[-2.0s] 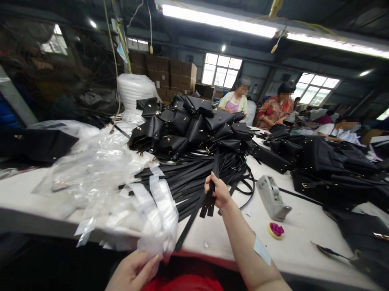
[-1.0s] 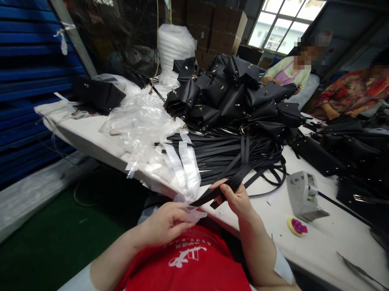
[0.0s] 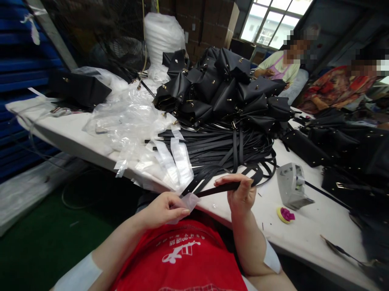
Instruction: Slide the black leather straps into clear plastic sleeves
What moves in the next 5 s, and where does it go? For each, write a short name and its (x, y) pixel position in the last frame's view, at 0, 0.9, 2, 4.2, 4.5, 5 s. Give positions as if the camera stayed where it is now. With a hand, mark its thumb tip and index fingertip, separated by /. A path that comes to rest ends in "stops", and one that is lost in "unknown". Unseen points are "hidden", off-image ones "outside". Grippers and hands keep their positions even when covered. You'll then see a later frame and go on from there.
bunch of black leather straps: (234, 184) (228, 185) (215, 174) (207, 168) (211, 177) (205, 176)
clear plastic sleeve: (188, 203) (189, 210) (188, 202) hidden (175, 206) (171, 204)
left hand: (190, 212)/(183, 222) (196, 219)/(193, 223) (192, 201)/(191, 210) unknown
right hand: (249, 180)/(225, 181) (238, 174)/(218, 183) (199, 189)/(198, 206) (182, 180)/(160, 182) (219, 155)/(207, 167) (209, 159)/(191, 164)

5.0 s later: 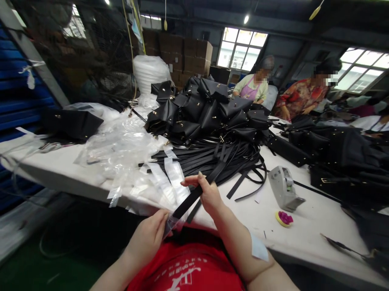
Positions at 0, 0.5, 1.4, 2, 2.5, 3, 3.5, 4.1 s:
bunch of black leather straps: (199, 191) (193, 191) (188, 194) (190, 195) (211, 141) (209, 129) (206, 133) (194, 142)
clear plastic sleeve: (170, 225) (173, 218) (171, 218) (177, 214) (184, 177) (182, 165) (180, 166) (176, 167)
left hand: (167, 216)/(173, 223) (171, 209)/(176, 214) (168, 209)/(174, 209) (180, 203)/(185, 207) (202, 151)/(205, 158) (215, 112)/(216, 126) (226, 100)/(224, 119) (241, 73)/(236, 97)
right hand: (201, 174)/(185, 181) (197, 175)/(184, 176) (182, 193)/(170, 192) (196, 183)/(186, 183) (222, 116)/(212, 141) (254, 50)/(212, 75) outside/(292, 2) outside/(255, 34)

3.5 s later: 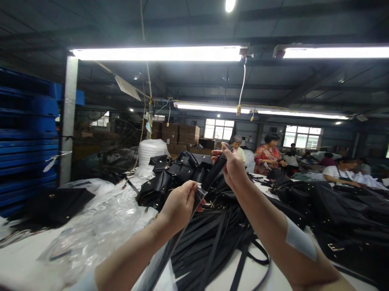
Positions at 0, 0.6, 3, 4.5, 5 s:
bunch of black leather straps: (196, 202) (186, 213) (210, 212) stops
clear plastic sleeve: (170, 247) (166, 249) (216, 212) stops
clear plastic sleeve: hidden hidden (168, 284) outside outside
left hand: (199, 187)/(201, 196) (203, 175)/(205, 184) unknown
right hand: (222, 144)/(222, 143) (213, 155)/(208, 157) outside outside (146, 275)/(138, 279)

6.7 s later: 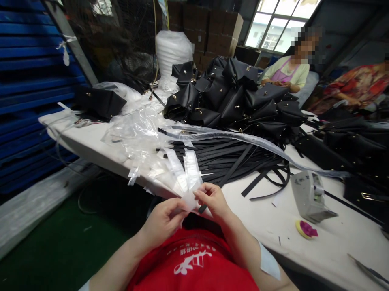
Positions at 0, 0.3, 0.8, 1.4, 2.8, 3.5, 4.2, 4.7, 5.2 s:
clear plastic sleeve: (188, 202) (189, 198) (189, 204) (189, 203) (193, 213) (187, 207) (181, 202) (183, 203) (185, 203)
left hand: (186, 213)/(187, 211) (187, 212)/(187, 217) (191, 212)/(192, 217) (186, 216)/(189, 219) (198, 227)/(203, 231) (197, 217)/(193, 224) (192, 217)/(189, 223) unknown
right hand: (193, 193)/(198, 197) (197, 192)/(200, 193) (195, 198)/(197, 196) (194, 200)/(198, 201) (190, 211)/(200, 209) (189, 212)/(199, 213) (235, 165)/(246, 162) (232, 167)/(228, 167) (231, 172)/(228, 183)

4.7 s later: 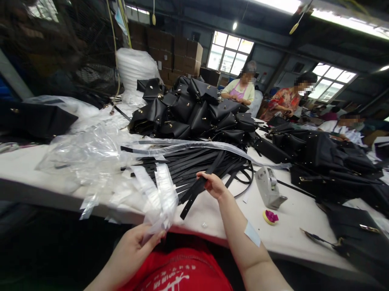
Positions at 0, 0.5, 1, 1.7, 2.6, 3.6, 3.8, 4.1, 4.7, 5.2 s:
clear plastic sleeve: (156, 224) (157, 225) (165, 226) (188, 233) (180, 228) (184, 223) (182, 228) (185, 225) (190, 216) (181, 220)
bunch of black leather straps: (199, 184) (204, 191) (205, 193) (208, 191) (202, 195) (204, 194) (203, 195) (204, 197) (204, 193) (197, 191)
right hand: (203, 174)/(200, 175) (202, 180)/(202, 190) (200, 193)/(198, 195) (199, 193)/(198, 197) (197, 195)/(188, 209) (193, 203)/(180, 209) (191, 207)/(179, 210) (208, 184)/(194, 188) (202, 182)/(197, 185) (193, 189)/(179, 200)

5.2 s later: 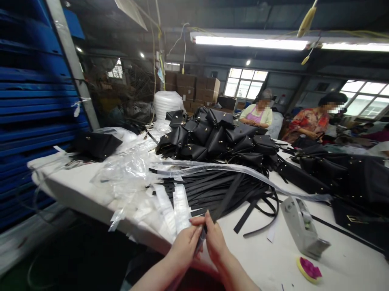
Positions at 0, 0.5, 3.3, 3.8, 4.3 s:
clear plastic sleeve: (196, 247) (180, 255) hidden hidden hidden
bunch of black leather straps: (213, 217) (208, 222) hidden hidden (252, 132)
left hand: (203, 227)/(202, 244) (184, 241)/(179, 265) unknown
right hand: (208, 213)/(194, 224) (214, 207)/(198, 214) unknown

